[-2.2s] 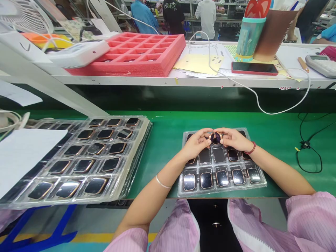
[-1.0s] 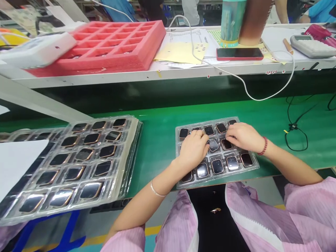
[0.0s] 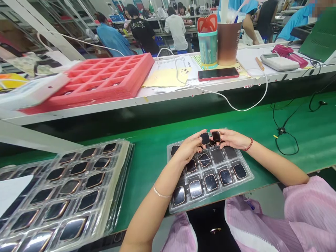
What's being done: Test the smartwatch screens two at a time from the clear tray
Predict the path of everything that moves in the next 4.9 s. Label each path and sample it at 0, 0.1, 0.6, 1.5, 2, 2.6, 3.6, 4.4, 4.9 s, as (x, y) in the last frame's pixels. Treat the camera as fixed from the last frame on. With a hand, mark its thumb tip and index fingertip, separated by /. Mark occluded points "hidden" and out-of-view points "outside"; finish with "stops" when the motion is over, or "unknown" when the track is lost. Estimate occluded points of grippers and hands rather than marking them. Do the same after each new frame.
left hand: (206, 138)/(206, 130) (207, 139)/(208, 131) (206, 145)/(208, 134) (208, 144)/(210, 138) (210, 144)/(211, 140) (209, 145)/(211, 139) (207, 147)/(209, 139) (207, 147)/(209, 137) (209, 144)/(211, 140)
right hand: (218, 138)/(211, 132) (218, 138)/(211, 133) (217, 140)/(209, 133) (216, 144)/(212, 140) (215, 144)/(212, 140) (215, 144)/(212, 141) (218, 147)/(211, 139) (218, 147)/(212, 138) (216, 145)/(211, 140)

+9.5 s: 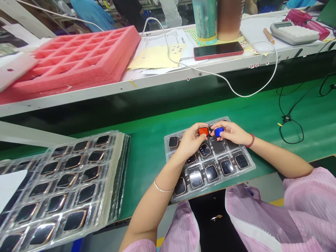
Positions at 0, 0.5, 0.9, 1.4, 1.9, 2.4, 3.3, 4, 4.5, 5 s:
left hand: (208, 136)/(209, 126) (208, 135)/(208, 128) (210, 133)/(209, 131) (209, 128)/(210, 131) (208, 129)/(211, 127) (206, 131)/(207, 123) (207, 133)/(207, 125) (209, 133)/(208, 130) (209, 135)/(208, 128) (208, 135)/(208, 127)

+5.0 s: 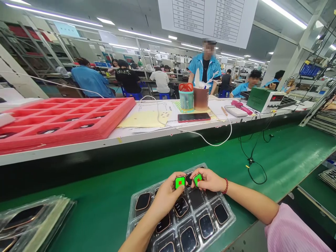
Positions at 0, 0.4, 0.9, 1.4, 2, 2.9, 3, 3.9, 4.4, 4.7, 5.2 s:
rose-gold square smartwatch: (180, 182) (180, 181) (182, 181) (182, 182) (182, 179) (180, 181) (181, 181) (177, 175) (172, 172) (177, 173) (184, 178)
rose-gold square smartwatch: (198, 180) (198, 179) (197, 177) (199, 180) (197, 177) (197, 180) (197, 179) (198, 171) (202, 166) (200, 168) (199, 172)
left hand: (186, 185)/(187, 176) (186, 184)/(186, 176) (186, 187)/(186, 172) (185, 188)/(187, 176) (185, 188)/(186, 172) (186, 186)/(186, 173) (185, 188)/(185, 172) (183, 178)/(183, 168) (166, 164)/(182, 173) (181, 172)/(183, 172) (188, 189)/(186, 173)
right hand: (195, 187)/(190, 179) (195, 187)/(191, 179) (199, 186)/(191, 175) (197, 186)/(191, 181) (200, 187)/(190, 175) (201, 186)/(190, 177) (200, 187)/(190, 177) (199, 167)/(192, 170) (204, 158)/(196, 171) (201, 163)/(195, 170) (197, 183)/(193, 170)

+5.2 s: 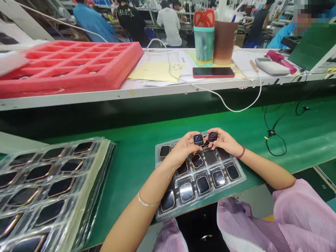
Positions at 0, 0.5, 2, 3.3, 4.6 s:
rose-gold square smartwatch: (213, 137) (214, 141) (214, 142) (213, 141) (232, 144)
left hand: (201, 150)/(200, 136) (200, 148)/(202, 137) (201, 145)/(203, 139) (199, 157)/(201, 138) (204, 147)/(199, 138)
right hand: (210, 146)/(207, 134) (210, 147)/(208, 138) (210, 145)/(207, 141) (211, 146)/(207, 138) (238, 138)/(217, 133)

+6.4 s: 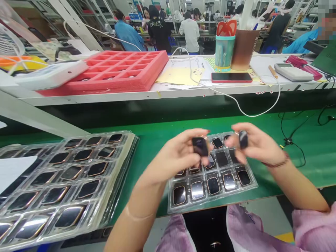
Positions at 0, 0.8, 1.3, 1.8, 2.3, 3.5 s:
rose-gold square smartwatch: (200, 146) (206, 143) (207, 138) (208, 147) (208, 148) (203, 146)
rose-gold square smartwatch: (243, 139) (220, 142) (220, 139) (217, 146) stops
left hand: (208, 155)/(206, 133) (210, 148)/(212, 140) (208, 144)/(209, 131) (209, 151)/(209, 138) (209, 151)/(209, 142) (206, 149)/(207, 141)
right hand: (232, 149)/(225, 129) (219, 147)/(214, 138) (220, 144)/(214, 132) (218, 151)/(212, 141) stops

